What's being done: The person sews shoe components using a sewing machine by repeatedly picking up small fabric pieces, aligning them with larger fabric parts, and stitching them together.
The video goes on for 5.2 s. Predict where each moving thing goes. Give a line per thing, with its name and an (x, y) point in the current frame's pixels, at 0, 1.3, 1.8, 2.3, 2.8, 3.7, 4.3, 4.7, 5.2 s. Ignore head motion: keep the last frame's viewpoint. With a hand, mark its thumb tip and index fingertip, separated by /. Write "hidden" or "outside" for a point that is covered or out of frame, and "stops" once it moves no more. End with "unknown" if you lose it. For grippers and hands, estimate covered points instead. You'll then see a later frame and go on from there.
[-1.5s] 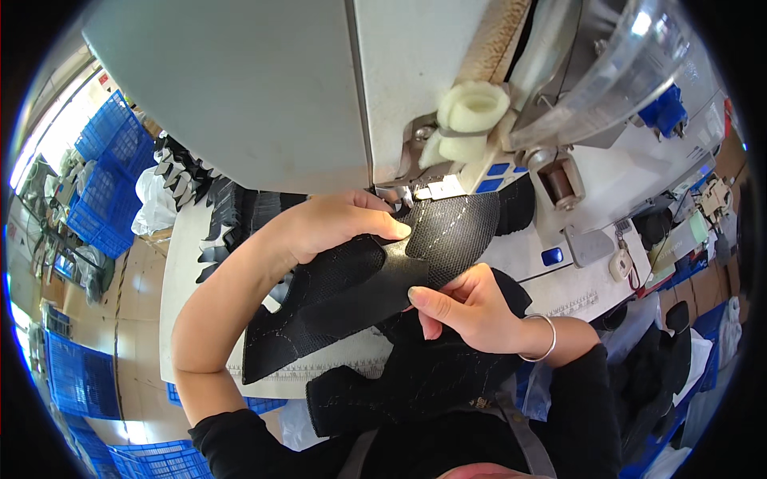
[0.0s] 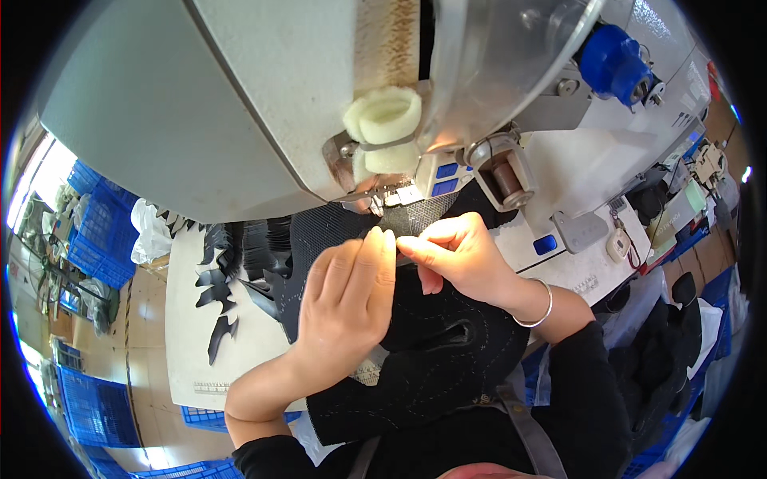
black mesh shoe upper: (378, 228) (333, 237) (462, 214) (476, 205) (463, 211) (463, 211) (463, 211) hidden hidden
black mesh shoe upper: (437, 347) (437, 347) (437, 347) (437, 347) (437, 347) (424, 338) (404, 339) (396, 313) (377, 308)
small black pointed fabric piece: (221, 335) (221, 335) (221, 335) (221, 335) (221, 334) (326, 322) (344, 284) (328, 233) (348, 227)
left hand: (374, 280)/(385, 243) (367, 270)/(382, 241) (336, 233)/(357, 221) (324, 210)/(326, 202) (224, 326)/(207, 323) (358, 324)/(347, 317) (377, 276)/(384, 255) (367, 235)/(365, 216) (353, 213)/(349, 194)
right hand: (404, 243)/(408, 269) (441, 244)/(433, 231) (463, 169)/(461, 146) (488, 191)/(485, 170) (487, 209)/(476, 180) (476, 302)/(476, 265) (441, 274)/(437, 255) (429, 238)/(420, 218) (423, 222)/(417, 203)

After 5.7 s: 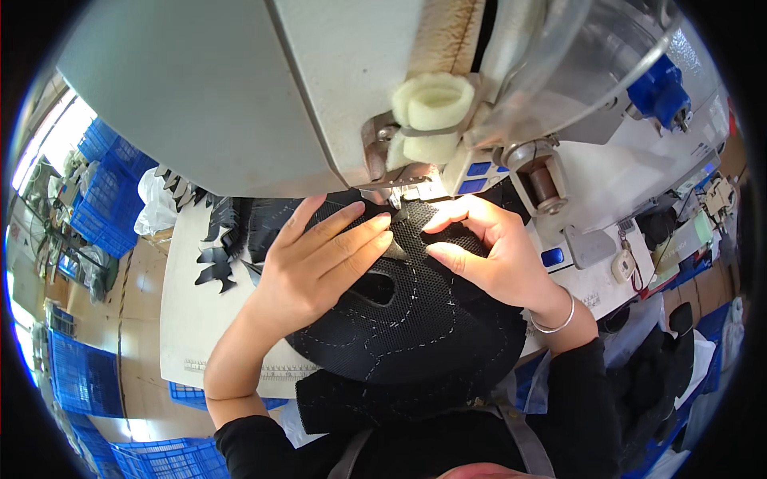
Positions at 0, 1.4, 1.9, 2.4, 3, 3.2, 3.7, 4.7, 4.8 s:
black mesh shoe upper: (401, 293) (383, 292) (395, 289) (388, 268) (404, 250) (408, 230) (437, 226) (413, 253) (409, 256)
left hand: (354, 259)/(379, 237) (365, 302)/(359, 226) (371, 318)/(347, 238) (357, 291)/(332, 223) (397, 274)/(402, 233) (378, 263)/(396, 231) (356, 236)/(375, 220) (387, 242)/(406, 211) (385, 243)/(402, 214)
right hand: (434, 255)/(431, 230) (469, 232)/(449, 223) (462, 228)/(451, 221) (461, 210)/(442, 201) (439, 238)/(434, 219) (430, 249)/(429, 229) (399, 260)/(402, 237) (437, 275)/(429, 274) (432, 275)/(428, 273)

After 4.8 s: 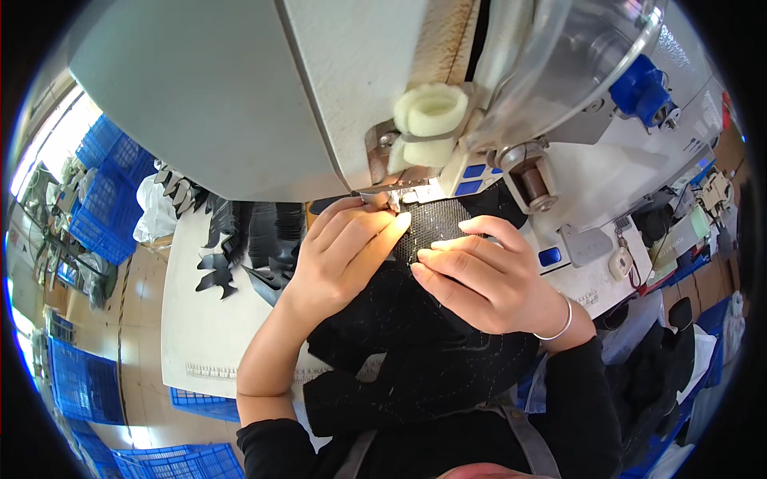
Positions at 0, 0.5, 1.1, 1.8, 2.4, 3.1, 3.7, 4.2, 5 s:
black mesh shoe upper: (407, 257) (397, 254) (391, 269) (376, 257) (374, 253) (379, 250) (384, 248) (414, 238) (407, 239)
long black leather strip: hidden hidden hidden hidden (274, 285) (278, 264) (237, 230) (370, 265) (385, 275)
left hand: (383, 245)/(399, 216) (373, 237)/(380, 219) (351, 254)/(366, 245) (259, 309)/(269, 261) (268, 302)/(266, 284) (271, 269)/(270, 263) (246, 256)/(227, 263) (362, 309)/(380, 272) (379, 305)/(392, 273)
right hand: (430, 274)/(426, 272) (420, 262)/(422, 257) (441, 262)/(435, 251) (460, 242)/(430, 222) (477, 252)/(447, 225) unknown

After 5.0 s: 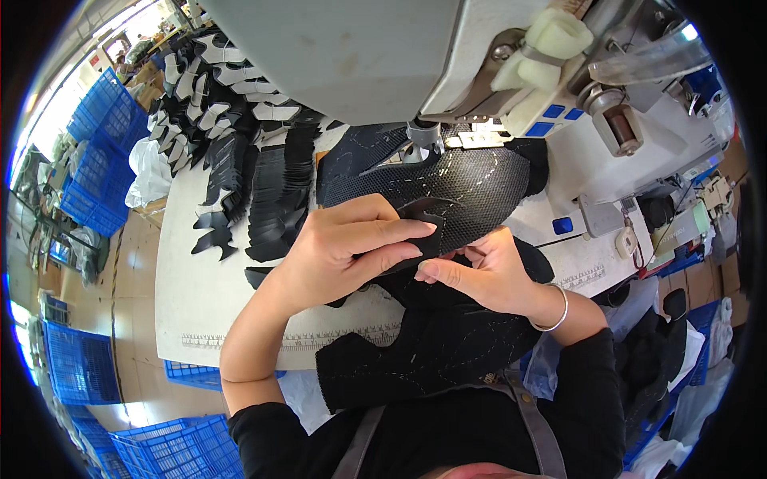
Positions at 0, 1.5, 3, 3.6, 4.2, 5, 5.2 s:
black mesh shoe upper: (437, 192) (437, 206) (418, 221) (396, 200) (445, 174) (438, 164) (378, 175)
long black leather strip: (417, 228) (414, 263) (441, 235) (403, 213) hidden hidden hidden
left hand: (409, 261)/(427, 226) (426, 215)/(400, 184) (431, 192)/(425, 175) (403, 175)/(390, 160) (400, 193)/(422, 178) (374, 174)/(393, 163) (408, 224)/(429, 192)
right hand: (427, 274)/(416, 253) (455, 242)/(462, 277) (473, 196)/(478, 227) (456, 186)/(466, 219) (491, 192)/(478, 170) (476, 197)/(471, 172) (472, 194)/(466, 173)

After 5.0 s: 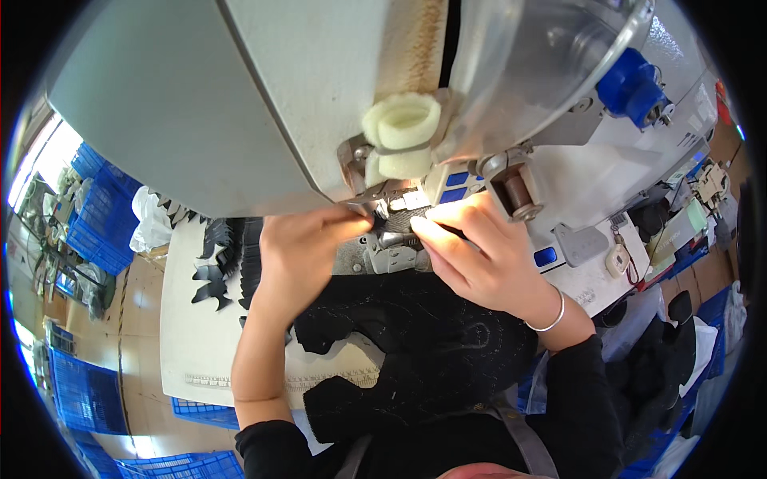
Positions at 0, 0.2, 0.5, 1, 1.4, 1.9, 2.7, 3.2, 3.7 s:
black mesh shoe upper: (395, 222) (339, 238) (349, 234) (474, 219) (481, 215) (494, 214) (489, 207) stops
black mesh shoe upper: (429, 345) (429, 345) (429, 345) (429, 345) (429, 345) (429, 345) (429, 345) (399, 352) (383, 380)
small black pointed fabric piece: (211, 293) (211, 293) (211, 293) (211, 293) (211, 293) (211, 293) (211, 293) (202, 297) (343, 287)
left hand: (339, 235)/(355, 224) (371, 280)/(385, 251) (375, 276)/(388, 246) (342, 226)/(357, 220) outside/(396, 443) outside (193, 250)/(194, 258) (199, 303)/(195, 296) (371, 296)/(360, 282)
right hand: (438, 247)/(425, 227) (434, 245)/(421, 228) (435, 246)/(421, 227) (461, 178)/(467, 169) (495, 180)/(487, 156) (472, 185)/(468, 156) (490, 284)/(486, 240) (494, 318)/(500, 272) (439, 294)/(439, 277)

